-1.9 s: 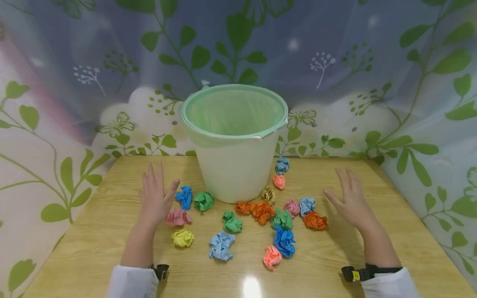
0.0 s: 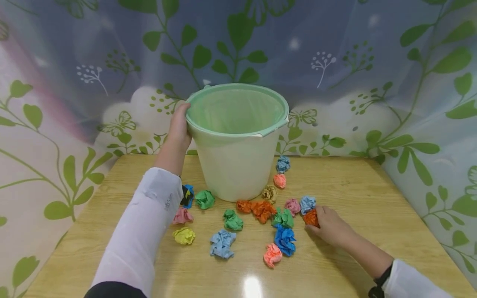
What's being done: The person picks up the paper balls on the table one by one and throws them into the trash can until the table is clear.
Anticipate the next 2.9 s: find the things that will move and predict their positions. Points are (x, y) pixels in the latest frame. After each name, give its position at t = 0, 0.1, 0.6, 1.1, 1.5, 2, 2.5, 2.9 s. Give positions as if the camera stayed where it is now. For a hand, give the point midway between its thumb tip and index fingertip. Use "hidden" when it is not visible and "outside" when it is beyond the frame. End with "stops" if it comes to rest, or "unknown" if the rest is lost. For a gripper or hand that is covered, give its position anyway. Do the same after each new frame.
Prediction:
orange crumpled paper ball: (312, 218) (312, 217) (314, 217) (322, 202) (328, 173) (331, 134) (311, 96) (294, 73)
right hand: (307, 214) (307, 214) (310, 214) (316, 202) (322, 171) (324, 134) (306, 99) (288, 78)

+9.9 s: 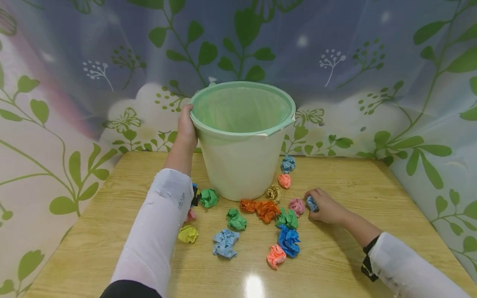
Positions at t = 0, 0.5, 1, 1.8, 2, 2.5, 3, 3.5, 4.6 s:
light blue crumpled paper ball: (312, 204) (312, 203) (312, 202) (318, 183) (319, 175) (323, 154) (322, 130) (318, 103) (281, 63)
right hand: (303, 203) (303, 204) (303, 203) (309, 183) (310, 175) (311, 155) (311, 132) (307, 106) (272, 69)

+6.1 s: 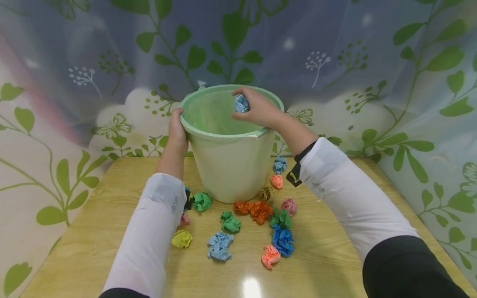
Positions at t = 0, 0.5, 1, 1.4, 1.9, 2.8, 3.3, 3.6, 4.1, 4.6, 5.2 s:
right hand: (233, 106) (231, 104) (231, 95) (241, 85) (269, 78) (290, 108) (281, 133) (276, 145) (270, 158) (270, 162) (277, 167)

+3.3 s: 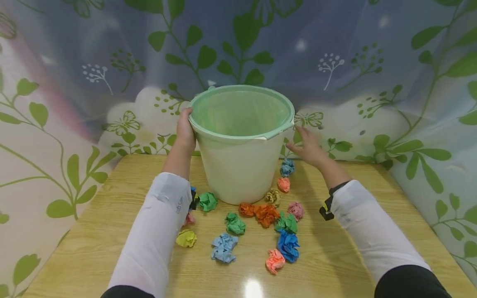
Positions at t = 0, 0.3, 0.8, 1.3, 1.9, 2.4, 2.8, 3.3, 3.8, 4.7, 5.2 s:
dusty blue crumpled paper ball: (287, 168) (287, 168) (285, 165) (283, 167) (288, 169) (293, 170) (298, 166) (307, 149) (310, 125) (302, 85) (281, 88)
right hand: (289, 135) (284, 147) (278, 160) (277, 164) (284, 169) (290, 172) (292, 168) (299, 150) (301, 126) (289, 88) (270, 91)

